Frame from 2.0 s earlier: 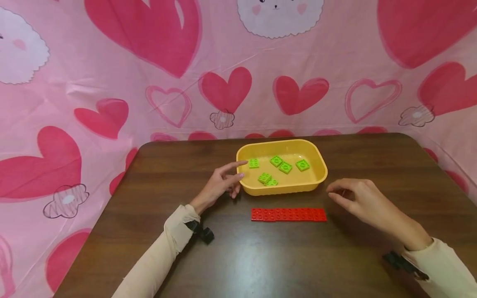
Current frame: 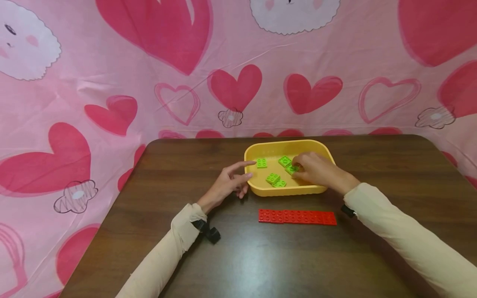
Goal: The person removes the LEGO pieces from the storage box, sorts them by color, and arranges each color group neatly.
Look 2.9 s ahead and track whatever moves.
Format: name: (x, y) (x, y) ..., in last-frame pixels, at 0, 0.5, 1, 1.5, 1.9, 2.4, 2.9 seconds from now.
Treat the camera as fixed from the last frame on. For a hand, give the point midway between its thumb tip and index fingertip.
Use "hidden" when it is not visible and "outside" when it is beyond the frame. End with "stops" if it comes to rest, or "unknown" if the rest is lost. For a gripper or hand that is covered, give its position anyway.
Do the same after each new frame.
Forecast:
lime green square LEGO piece: (291, 169) (288, 171) (285, 174) (284, 171) (287, 180) (284, 179) (287, 176)

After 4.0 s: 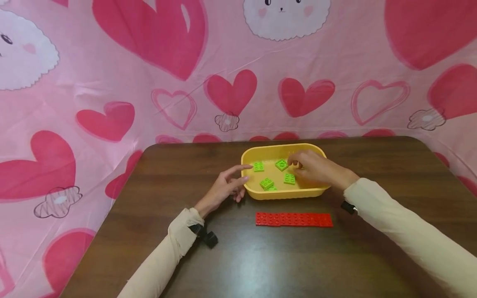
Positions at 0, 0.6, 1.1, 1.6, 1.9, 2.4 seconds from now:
right hand: (292, 169) (283, 168) (285, 171) (285, 168) (290, 173) (292, 184)

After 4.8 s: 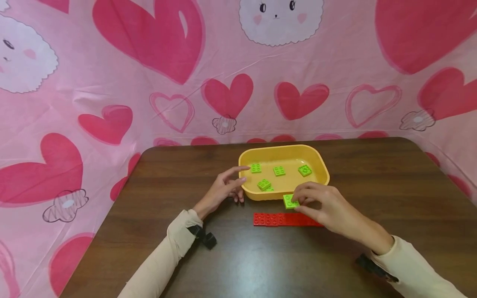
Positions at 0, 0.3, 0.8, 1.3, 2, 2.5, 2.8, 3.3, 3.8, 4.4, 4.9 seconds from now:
lime green square LEGO piece: (291, 201) (285, 210) (272, 227) (263, 237) (259, 234) stops
right hand: (296, 210) (289, 220) (274, 238) (264, 245) (261, 242) (261, 238) (265, 226) (283, 204) (297, 187) (294, 176) (287, 172)

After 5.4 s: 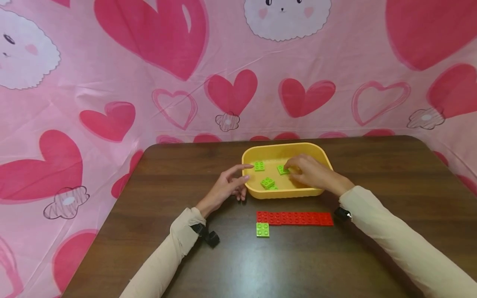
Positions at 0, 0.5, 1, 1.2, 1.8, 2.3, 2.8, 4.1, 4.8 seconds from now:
lime green square LEGO piece: (283, 170) (286, 172) (288, 174) (288, 173) (288, 169) (287, 167) (288, 163) (292, 171) (290, 179)
right hand: (287, 174) (288, 178) (290, 178) (290, 177) (290, 172) (289, 170) (291, 169) (296, 180) (296, 189)

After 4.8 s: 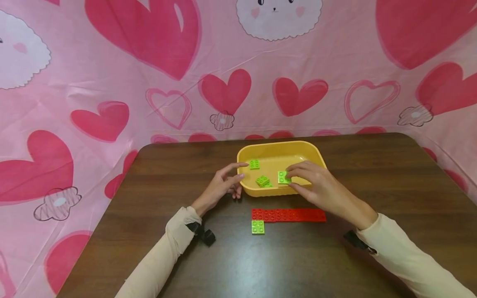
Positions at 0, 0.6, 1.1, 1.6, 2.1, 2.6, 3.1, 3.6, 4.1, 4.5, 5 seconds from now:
lime green square LEGO piece: (284, 177) (283, 191) (281, 204) (277, 222) (275, 231) (272, 230) (271, 229) stops
right hand: (290, 186) (288, 201) (287, 214) (281, 232) (278, 239) (275, 240) (274, 238) (276, 247) (280, 225) (294, 192) (304, 170)

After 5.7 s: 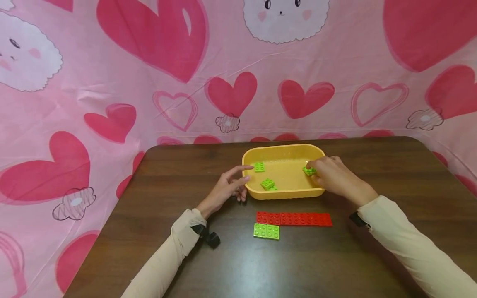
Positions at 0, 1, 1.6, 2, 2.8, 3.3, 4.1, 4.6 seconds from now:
lime green square LEGO piece: (309, 171) (306, 174) (305, 172) (307, 171) (313, 183) (303, 178) stops

